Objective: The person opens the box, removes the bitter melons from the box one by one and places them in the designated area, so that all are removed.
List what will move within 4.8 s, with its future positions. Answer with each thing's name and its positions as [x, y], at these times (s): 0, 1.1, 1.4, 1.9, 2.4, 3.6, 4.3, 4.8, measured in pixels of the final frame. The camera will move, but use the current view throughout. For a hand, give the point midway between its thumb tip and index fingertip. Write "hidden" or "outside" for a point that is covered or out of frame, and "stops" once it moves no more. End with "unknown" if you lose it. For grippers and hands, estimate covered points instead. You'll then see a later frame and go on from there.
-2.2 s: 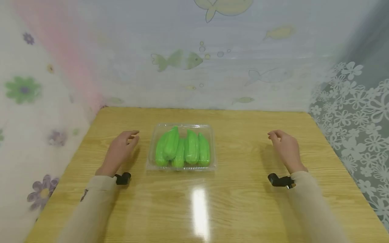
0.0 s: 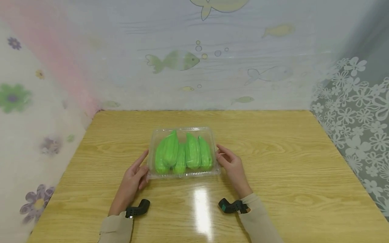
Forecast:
left hand: [146, 159] [143, 167] [144, 167] [143, 167] [142, 167] stops
right hand: [215, 150] [211, 160] [210, 159] [210, 161] [210, 163] [209, 168] stops

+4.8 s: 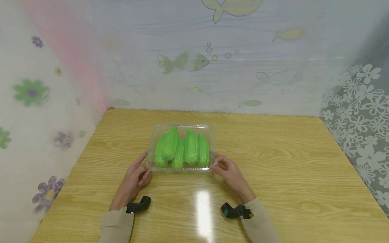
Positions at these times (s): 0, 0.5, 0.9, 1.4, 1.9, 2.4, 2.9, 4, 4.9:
right hand: [211, 167] [212, 167] [211, 167] [210, 165] [214, 162] [212, 157] [211, 152] [203, 152] [202, 153]

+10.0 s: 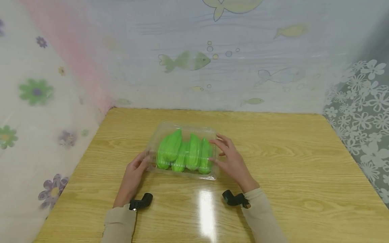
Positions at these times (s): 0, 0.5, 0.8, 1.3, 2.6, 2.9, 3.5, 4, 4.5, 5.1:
clear plastic clamshell box: [184, 152] [183, 153] [183, 153] [183, 153] [181, 148] [181, 147] [181, 147] [181, 146] [183, 143] [183, 143]
right hand: [208, 150] [209, 147] [210, 144] [210, 139] [211, 124] [212, 126] [212, 127] [214, 130] stops

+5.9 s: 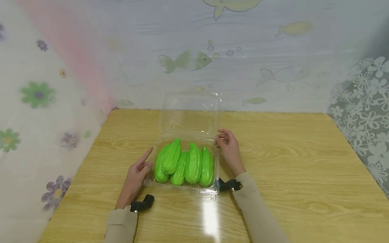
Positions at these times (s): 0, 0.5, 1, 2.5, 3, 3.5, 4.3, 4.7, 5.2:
right hand: [215, 134] [215, 135] [215, 135] [216, 135] [227, 133] [227, 131] [209, 140] [200, 146] [196, 149]

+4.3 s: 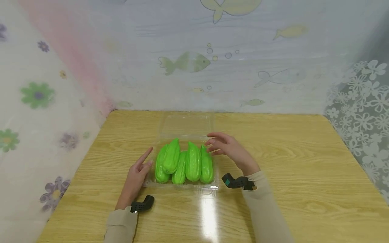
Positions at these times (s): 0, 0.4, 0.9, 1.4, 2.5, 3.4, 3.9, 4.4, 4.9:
green bitter melon: [193, 163] [193, 163] [193, 161] [193, 162] [190, 163] [195, 152] [208, 145] [212, 144] [221, 139]
right hand: [207, 139] [198, 144] [195, 147] [190, 153] [185, 155] [192, 145] [205, 137] [210, 134] [219, 131]

